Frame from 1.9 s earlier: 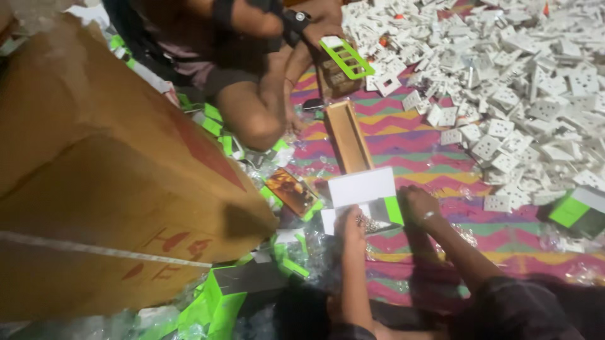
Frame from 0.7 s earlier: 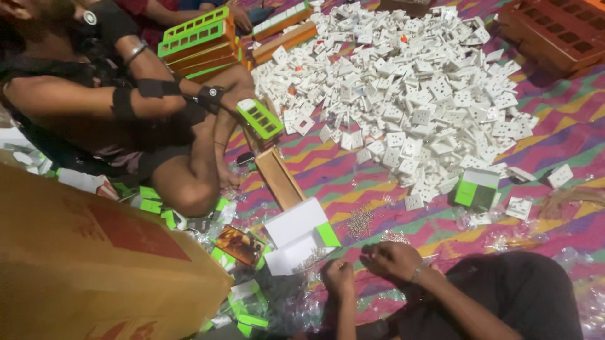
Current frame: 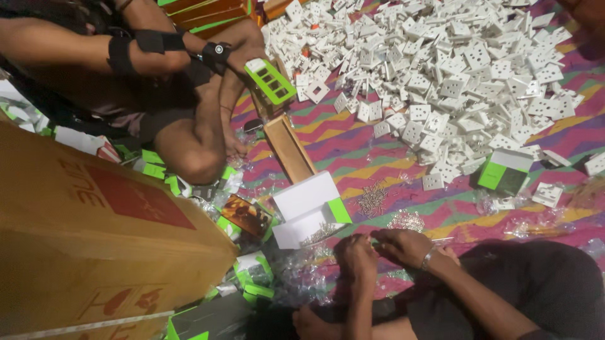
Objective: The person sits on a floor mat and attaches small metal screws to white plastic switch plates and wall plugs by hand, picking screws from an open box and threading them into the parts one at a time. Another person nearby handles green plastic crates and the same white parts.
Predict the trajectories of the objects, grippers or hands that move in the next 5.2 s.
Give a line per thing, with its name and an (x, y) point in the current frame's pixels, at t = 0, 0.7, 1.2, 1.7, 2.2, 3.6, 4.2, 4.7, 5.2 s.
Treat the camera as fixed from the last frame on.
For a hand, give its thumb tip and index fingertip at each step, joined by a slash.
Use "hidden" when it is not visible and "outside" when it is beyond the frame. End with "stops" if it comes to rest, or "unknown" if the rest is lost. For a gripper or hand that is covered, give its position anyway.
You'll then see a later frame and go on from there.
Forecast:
small metal screw: (372, 242) (387, 241) (385, 241) (386, 243) (385, 241) (382, 233) (383, 235) (384, 236) (380, 234)
left hand: (367, 242)/(367, 234) (388, 247)/(385, 235) (383, 242)/(382, 241) (384, 250)/(384, 252) (384, 245)/(384, 242) (376, 231)/(380, 235) (380, 232)/(385, 244) (381, 233)/(386, 247) (376, 230)/(385, 240)
right hand: (381, 248)/(375, 233) (388, 241)/(388, 243) (388, 242)/(390, 239) (395, 239)/(389, 231) (386, 236)/(384, 231) (387, 242)/(385, 240) (387, 240)/(386, 239) (389, 245)/(390, 246) (383, 238)/(387, 245)

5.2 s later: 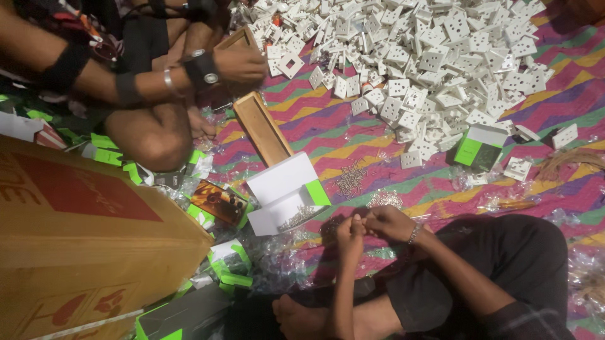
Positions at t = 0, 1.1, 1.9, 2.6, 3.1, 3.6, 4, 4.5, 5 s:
left hand: (357, 215)/(366, 226) (359, 219)/(363, 227) (355, 218)/(358, 230) (346, 203)/(346, 204) (330, 234)/(331, 234) (332, 234)/(333, 232) (357, 222)/(357, 219) stops
right hand: (365, 223)/(368, 230) (365, 223)/(368, 223) (374, 219)/(375, 216) (371, 205)/(373, 203) (367, 215)/(369, 211) (365, 223)/(365, 216) (363, 233)/(360, 224) stops

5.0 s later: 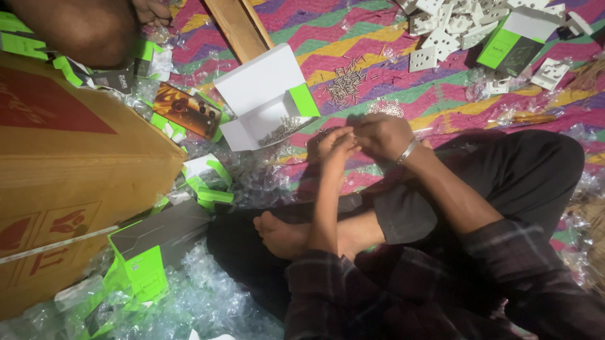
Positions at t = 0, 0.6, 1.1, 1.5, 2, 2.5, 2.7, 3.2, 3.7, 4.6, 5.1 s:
left hand: (352, 134)/(353, 127) (357, 135)/(357, 138) (357, 134)/(357, 134) (358, 131)/(357, 134) (354, 129)/(359, 130) (355, 126)/(353, 124) (348, 126)/(353, 130) (339, 123)/(352, 139) (329, 93)/(339, 108) (321, 139)/(320, 139) (340, 133)/(336, 132)
right hand: (358, 140)/(356, 133) (361, 139)/(363, 134) (370, 131)/(365, 126) (365, 122)/(363, 118) (358, 126)/(361, 132) (358, 125)/(356, 124) (354, 130)/(353, 129) (355, 133)/(354, 133) (360, 121)/(358, 114) (353, 129)/(353, 124) (345, 143)/(339, 129)

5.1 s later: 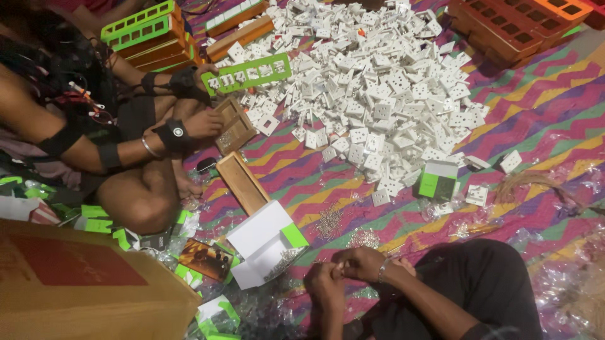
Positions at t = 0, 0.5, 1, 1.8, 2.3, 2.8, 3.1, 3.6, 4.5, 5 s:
small metal screw: (340, 266) (345, 262) (352, 263) (357, 259) (356, 266) (352, 262) (352, 261) hidden hidden hidden
left hand: (337, 265)/(333, 265) (341, 260)/(344, 261) (352, 260)/(355, 260) (354, 262)/(359, 259) (353, 265)/(353, 264) (351, 263)/(351, 261) (348, 261)/(356, 265) (344, 258)/(352, 272) (344, 274)/(344, 269) (341, 261)/(346, 264)
right hand: (341, 274)/(335, 261) (346, 268)/(345, 265) (354, 264)/(354, 258) (358, 262)/(356, 255) (358, 269)/(356, 262) (357, 261)/(355, 259) (356, 263)/(357, 260) (366, 250)/(362, 246) (354, 273)/(350, 269) (343, 266)/(347, 263)

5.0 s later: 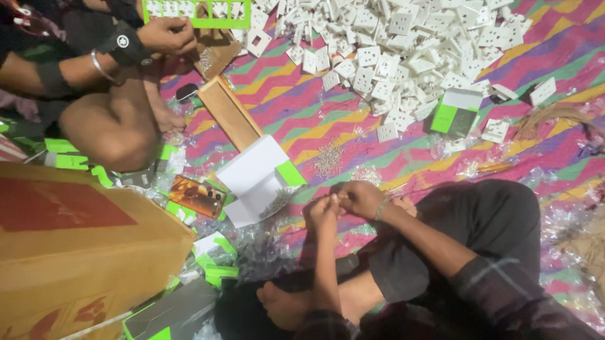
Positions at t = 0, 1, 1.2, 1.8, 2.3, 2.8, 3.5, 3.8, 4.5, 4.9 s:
small metal screw: (337, 195) (347, 197) (349, 196) (349, 195) (349, 193) (350, 196) hidden hidden hidden hidden
left hand: (336, 196)/(341, 198) (346, 198)/(346, 199) (347, 195)/(348, 195) (347, 195)/(349, 196) (348, 194)/(349, 194) (346, 192)/(353, 205) (332, 186)/(345, 192) (337, 196)/(336, 193) (339, 202)/(338, 200) (344, 195)/(340, 193)
right hand: (338, 201)/(343, 198) (353, 193)/(343, 186) (352, 193)/(342, 185) (357, 189)/(350, 184) (352, 192)/(349, 188) (355, 199)/(353, 197) (361, 188)/(361, 182) (364, 182)/(363, 177) (349, 203)/(345, 196) (346, 194)/(348, 193)

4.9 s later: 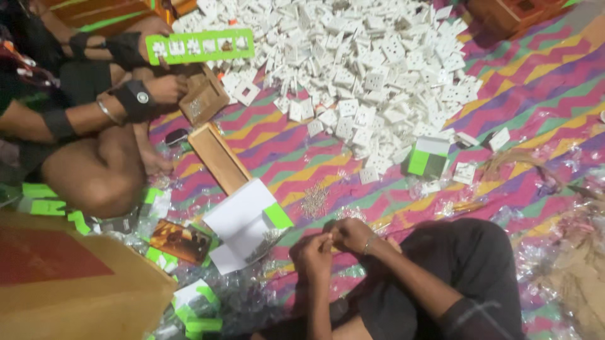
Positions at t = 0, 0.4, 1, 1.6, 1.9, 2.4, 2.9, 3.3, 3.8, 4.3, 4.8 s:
small metal screw: hidden hidden hidden hidden hidden hidden hidden hidden (326, 246) (332, 237) (336, 238)
left hand: (330, 237)/(325, 235) (322, 234)/(321, 233) (327, 237)/(325, 239) (336, 236)/(337, 236) (339, 234)/(340, 233) (331, 228)/(335, 237) (330, 255)/(321, 243) (323, 249)/(324, 246) (323, 247)/(318, 241) (331, 235)/(331, 234) (334, 237)/(333, 238)
right hand: (332, 236)/(334, 234) (328, 237)/(326, 231) (331, 237)/(326, 229) (342, 232)/(342, 232) (344, 229)/(346, 233) (352, 218)/(351, 219) (356, 211)/(356, 213) (344, 225)/(343, 224) (333, 247)/(327, 239) (336, 242)/(338, 240) (340, 241)/(332, 229)

